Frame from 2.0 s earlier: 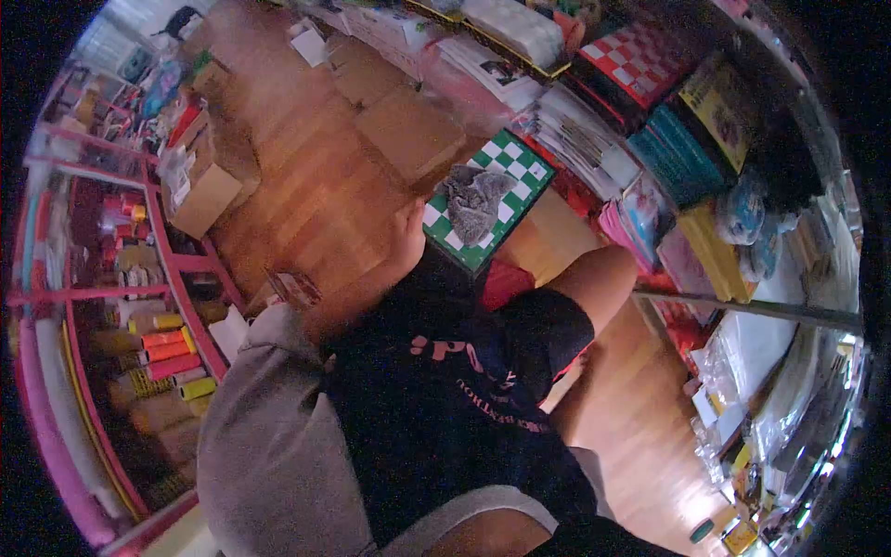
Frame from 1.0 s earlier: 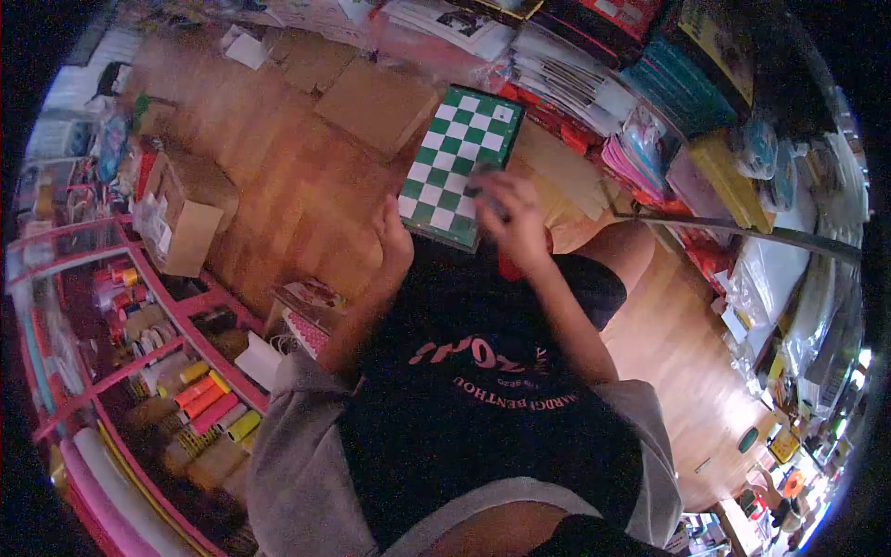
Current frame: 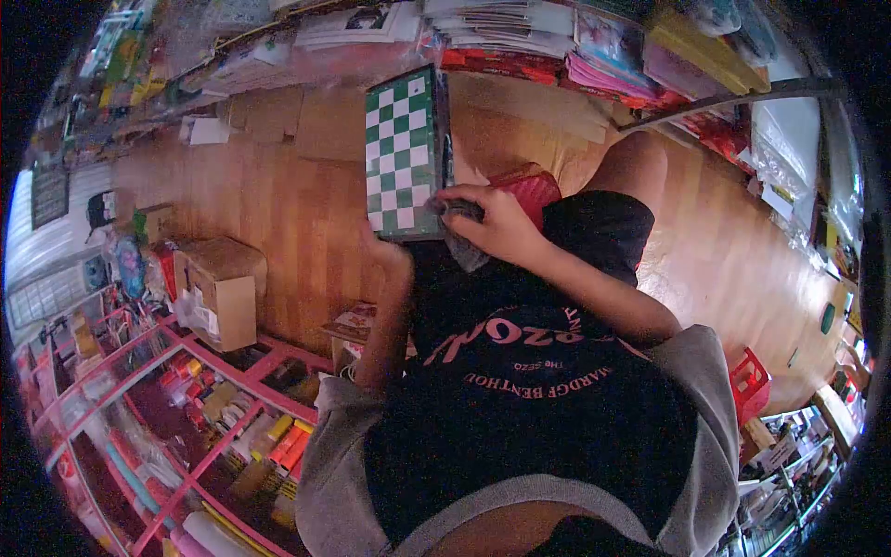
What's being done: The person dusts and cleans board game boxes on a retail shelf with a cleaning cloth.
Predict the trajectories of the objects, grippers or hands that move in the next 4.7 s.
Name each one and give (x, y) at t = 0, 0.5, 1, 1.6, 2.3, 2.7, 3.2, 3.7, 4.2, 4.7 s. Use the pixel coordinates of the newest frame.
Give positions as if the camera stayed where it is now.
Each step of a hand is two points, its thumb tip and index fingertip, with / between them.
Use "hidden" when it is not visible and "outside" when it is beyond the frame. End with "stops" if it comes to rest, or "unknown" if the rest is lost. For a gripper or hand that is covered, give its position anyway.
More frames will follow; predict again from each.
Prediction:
green and white checkered chess box: (405, 155) (403, 157) (340, 123) (380, 126) (375, 133) (372, 139) (381, 131) (362, 131) (357, 127) (371, 119)
grey cleaning cloth: (464, 234) (565, 175) (553, 170) (390, 180) (393, 142) (406, 73) (450, 49) (475, 130) (523, 92) (376, 226)
left hand: (358, 221)/(377, 200) (350, 224)/(367, 206) (320, 186)/(263, 193) (391, 183)/(307, 180) (381, 186)/(331, 175) (378, 190)/(345, 182) (363, 194)/(333, 188) (329, 197)/(320, 195) (321, 183)/(340, 179) (350, 180)/(368, 166)
right hand: (451, 221)/(446, 198) (576, 148)/(557, 140) (568, 142)/(548, 129) (384, 170)/(365, 140) (388, 139)/(363, 123) (403, 74)/(388, 61) (431, 30)/(417, 27) (461, 113)/(453, 111) (536, 69)/(522, 60) (395, 239)/(375, 229)

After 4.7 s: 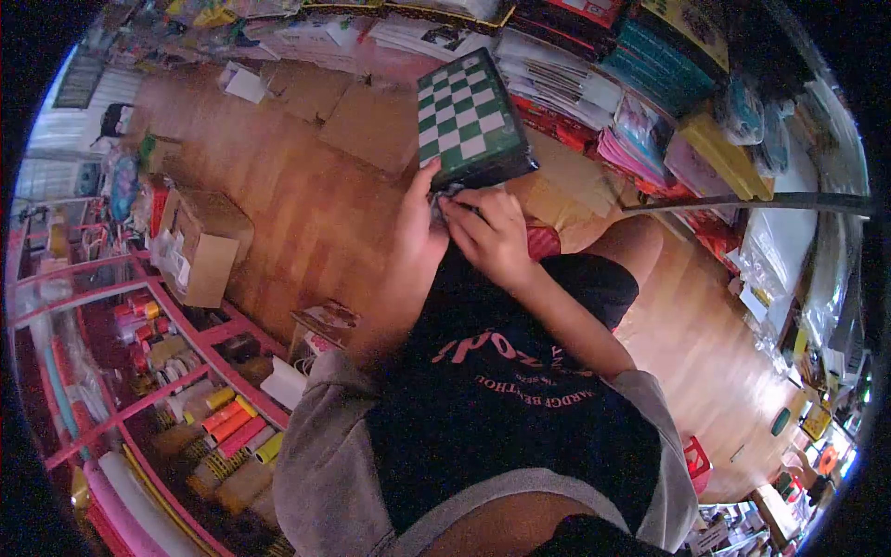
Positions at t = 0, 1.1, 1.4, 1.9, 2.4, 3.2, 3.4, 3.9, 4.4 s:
green and white checkered chess box: (471, 120) (475, 154) (583, 127) outside hidden hidden hidden hidden hidden
grey cleaning cloth: (444, 206) (567, 217) (570, 217) (575, 219) (567, 219) (580, 219) (578, 219) (572, 217) (580, 220)
red and white checkered chess box: (588, 7) (588, 7) (588, 7) (588, 7) (588, 7) (588, 7) (588, 7) (588, 7) outside
left hand: (431, 161)/(449, 157) (398, 206)/(406, 193) (447, 168)/(466, 142) outside unknown
right hand: (453, 225)/(446, 207) (579, 199)/(580, 195) (572, 195)/(571, 192) (583, 198)/(578, 197) (577, 199)/(574, 200) (589, 198)/(583, 199) (586, 200)/(578, 202) (578, 199)/(578, 201) (588, 199)/(587, 198)

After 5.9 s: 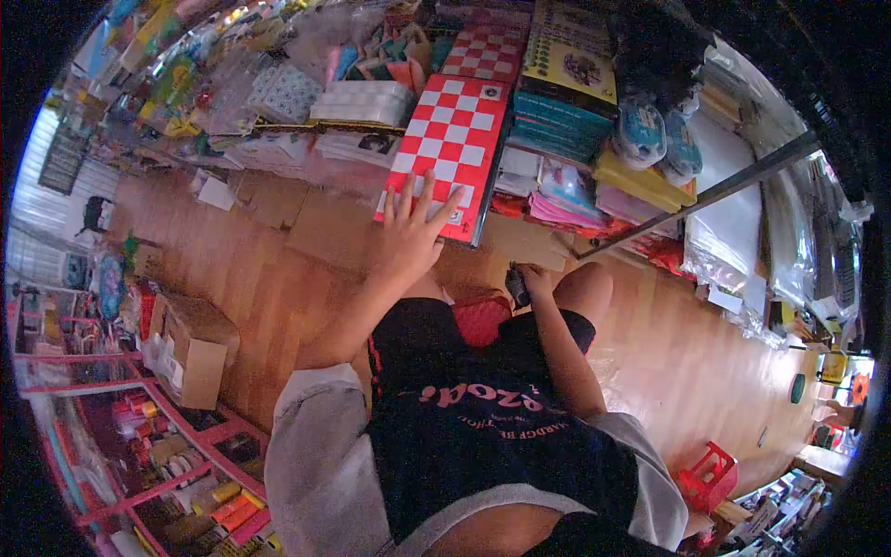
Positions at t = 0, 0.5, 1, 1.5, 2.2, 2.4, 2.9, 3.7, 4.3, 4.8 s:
grey cleaning cloth: (517, 285) (518, 284) (556, 269) (460, 300) (519, 264) (469, 302) (576, 241) (592, 249) (606, 244) (478, 281)
red and white checkered chess box: (445, 153) (452, 167) (437, 225) (500, 255) (488, 283) (493, 260) (483, 269) (493, 286) (495, 251) (485, 238)
left hand: (436, 239)/(463, 190) (432, 256)/(428, 204) (384, 291)/(392, 256) (440, 298)/(463, 279) (443, 307)/(461, 294) (441, 299)/(454, 287) (430, 308)/(444, 287) (410, 303)/(427, 286) (408, 286)/(428, 266) (415, 286)/(435, 265)
right hand: (517, 265)/(514, 266) (520, 266)/(517, 266) (573, 251)/(562, 243) (466, 307)/(461, 280) (526, 260)/(521, 236) (460, 335)/(447, 305) (584, 232)/(587, 211) (596, 233)/(581, 213) (617, 236)/(620, 213) (478, 284)/(485, 251)

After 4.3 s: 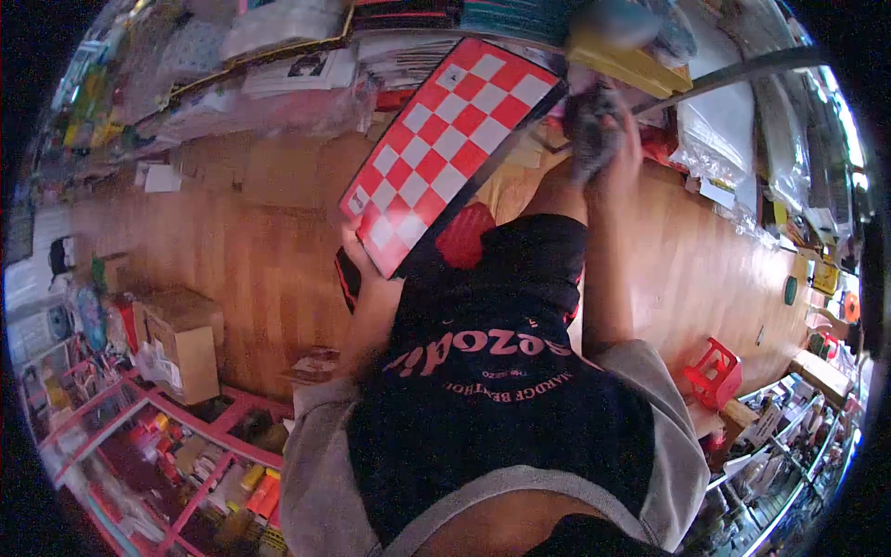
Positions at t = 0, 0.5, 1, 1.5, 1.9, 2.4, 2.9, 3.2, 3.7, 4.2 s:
grey cleaning cloth: (592, 128) (434, 192) (409, 227) (565, 146) (334, 257) (380, 173) (448, 106) (502, 169) (497, 163) (505, 162)
red and white checkered chess box: (448, 150) (424, 135) (430, 130) (376, 144) (393, 151) (385, 179) (384, 178) (344, 185) (389, 26) outside
left hand: (355, 215)/(376, 186) (362, 214)/(382, 182) (348, 210)/(386, 180) (338, 218)/(326, 195) (370, 239)/(355, 218) (365, 263)/(354, 246) (356, 269)/(341, 248) (312, 280)/(309, 250) (257, 175)/(272, 127) outside
right hand: (605, 118)/(605, 91) (436, 195)/(436, 153) (396, 267)/(385, 234) (584, 121)/(597, 106) (338, 266)/(326, 248) (374, 176)/(365, 151) (442, 80)/(449, 75) (518, 142)/(502, 145) (512, 136)/(495, 144) (524, 138)/(510, 143)

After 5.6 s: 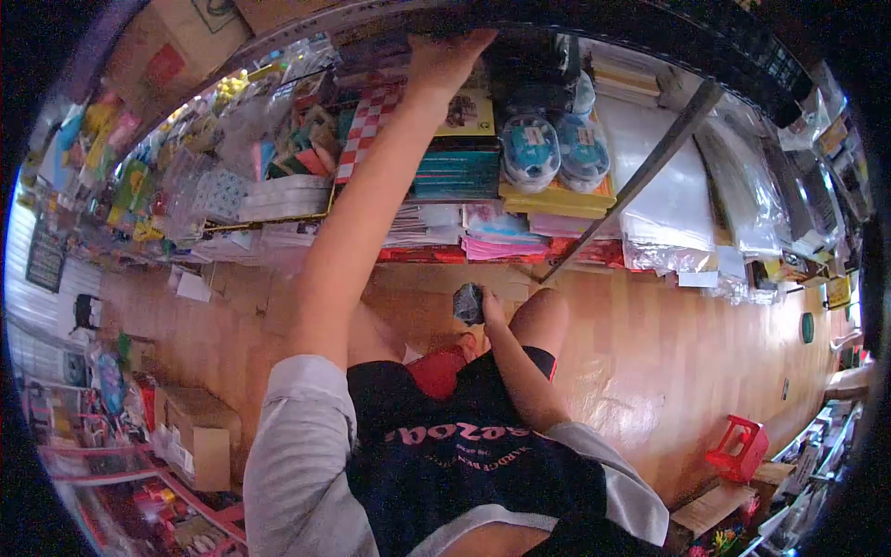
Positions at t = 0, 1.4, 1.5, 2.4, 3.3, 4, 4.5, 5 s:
grey cleaning cloth: (468, 304) (464, 309) (464, 310) (462, 311) (462, 311) (466, 312) (457, 302) (362, 320)
red and white checkered chess box: (369, 125) (382, 134) (381, 135) (376, 160) (373, 196) (376, 258) (377, 256) (371, 253)
left hand: (488, 22)/(464, 17) (364, 166)/(378, 196) (363, 167)/(375, 196) (361, 202)/(367, 209) (349, 253)/(361, 255) (353, 327)/(365, 322) (357, 331)/(366, 321) (354, 330)/(345, 311)
right hand: (481, 284)/(474, 288) (472, 288)/(475, 294) (471, 288)/(475, 294) (474, 288)/(491, 274) (471, 289)/(483, 282) (473, 289)/(469, 292) (473, 278)/(459, 268) (357, 320)/(347, 292)

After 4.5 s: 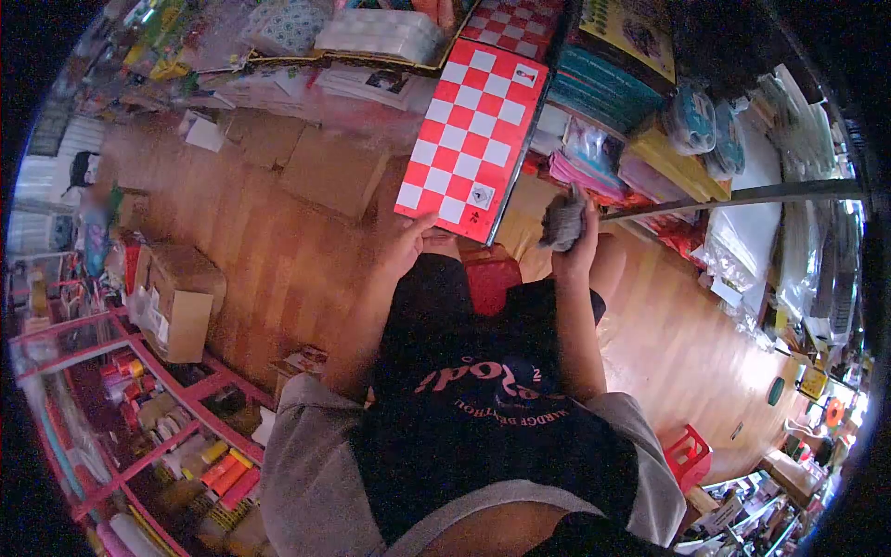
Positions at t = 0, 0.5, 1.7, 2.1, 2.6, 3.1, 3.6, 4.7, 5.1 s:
grey cleaning cloth: (562, 221) (457, 207) (416, 169) (470, 98) (529, 118) (518, 129) (503, 206) (482, 229) (541, 191)
left hand: (431, 215)/(440, 206) (434, 214)/(423, 187) (439, 218)/(433, 205) (433, 209)/(439, 198) (442, 215)/(443, 202) stops
right hand: (592, 205)/(574, 187) (448, 204)/(449, 167) (412, 157)/(417, 122) (478, 89)/(487, 60) (550, 105)/(565, 109) (534, 124)/(547, 116) (509, 198)/(528, 176) (488, 226)/(532, 197) (545, 186)/(564, 166)

